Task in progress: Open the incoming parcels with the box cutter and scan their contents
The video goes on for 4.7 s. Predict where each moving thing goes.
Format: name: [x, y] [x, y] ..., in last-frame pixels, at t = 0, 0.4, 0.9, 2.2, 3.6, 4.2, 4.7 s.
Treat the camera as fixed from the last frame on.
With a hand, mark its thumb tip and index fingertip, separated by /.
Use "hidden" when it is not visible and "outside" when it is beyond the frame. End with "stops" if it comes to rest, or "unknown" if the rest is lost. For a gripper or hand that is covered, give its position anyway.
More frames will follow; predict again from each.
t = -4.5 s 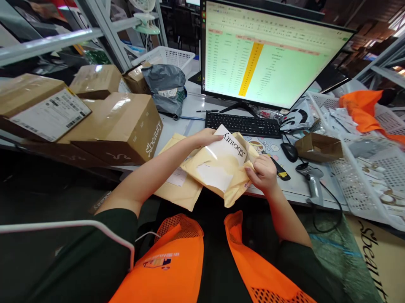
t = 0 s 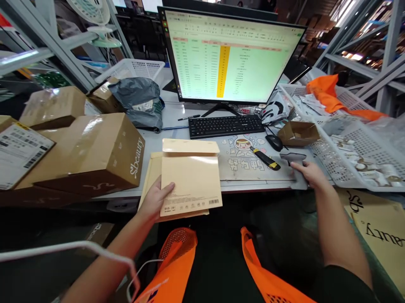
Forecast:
white and cream Sbeauty card envelope: [190, 178] [242, 177] hidden hidden hidden hidden hidden
left hand: [177, 183]/[172, 174] [223, 178]/[224, 167] [209, 146]/[209, 143] [207, 139]/[208, 140] stops
right hand: [289, 164]/[294, 166] [273, 179]/[258, 171] unknown

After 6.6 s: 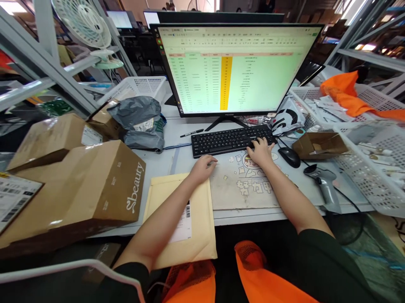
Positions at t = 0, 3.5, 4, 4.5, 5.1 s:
yellow padded mailer with barcode label: [182, 221] hidden [181, 190] [184, 196] [187, 201]
black and yellow box cutter: hidden [273, 169] [245, 197] [275, 156] [283, 186]
right hand: [249, 147]/[251, 142] [264, 168]/[273, 163] [254, 200]/[252, 183] [270, 162]/[270, 152] [220, 200]/[216, 179]

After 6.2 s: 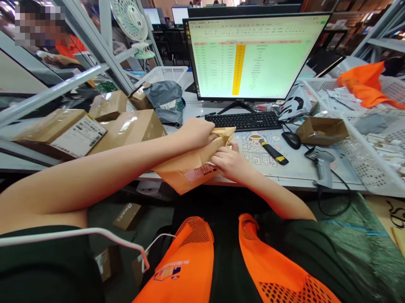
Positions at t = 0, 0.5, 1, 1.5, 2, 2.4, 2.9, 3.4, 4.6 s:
yellow padded mailer with barcode label: [191, 163] [204, 169] [241, 171] [220, 159] [228, 184] [246, 213] [236, 178] [216, 177] [225, 163]
white and cream Sbeauty card envelope: hidden hidden hidden hidden hidden [231, 194] [228, 159] [223, 171] [259, 131]
left hand: [215, 135]/[207, 132] [214, 131]/[210, 135] [242, 126]/[233, 137] [223, 116]/[220, 128] [229, 188]/[221, 182] [194, 195]/[182, 203] [207, 154]/[198, 166] [177, 137]/[172, 151] [212, 169]/[216, 163]
right hand: [213, 161]/[216, 166] [228, 170]/[234, 177] [240, 138]/[242, 142] [209, 169]/[223, 169] [222, 183]/[231, 188] [261, 213]/[264, 219] [233, 164]/[247, 167] [236, 170]/[243, 178] [299, 141]/[293, 133]

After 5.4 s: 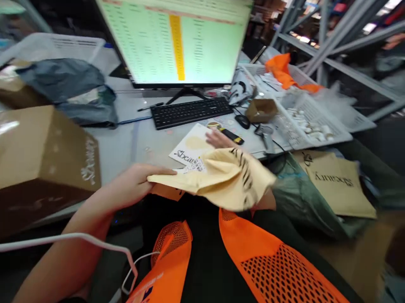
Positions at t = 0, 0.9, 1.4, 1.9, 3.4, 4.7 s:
yellow padded mailer with barcode label: [221, 177] [329, 169] [319, 167] stops
white and cream Sbeauty card envelope: [197, 146] [197, 146] [197, 146] [201, 149] [176, 166] [181, 169]
gray handheld barcode scanner: [266, 136] [266, 136] [266, 136] [266, 136] [236, 154] [263, 133]
right hand: [228, 159]/[211, 133] [319, 170]/[326, 176] unknown

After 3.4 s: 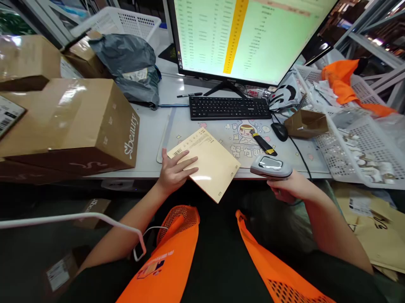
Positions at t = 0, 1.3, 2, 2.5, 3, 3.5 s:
white and cream Sbeauty card envelope: [206, 163] [207, 165] [186, 146] [288, 204] [402, 267] [233, 183]
gray handheld barcode scanner: [272, 169] [303, 150] stops
left hand: [190, 170]/[199, 171] [186, 166]/[193, 156] [174, 160]/[176, 156] [127, 142]/[128, 132] unknown
right hand: [266, 182]/[262, 178] [301, 147]/[305, 154] [238, 125]/[235, 122] unknown

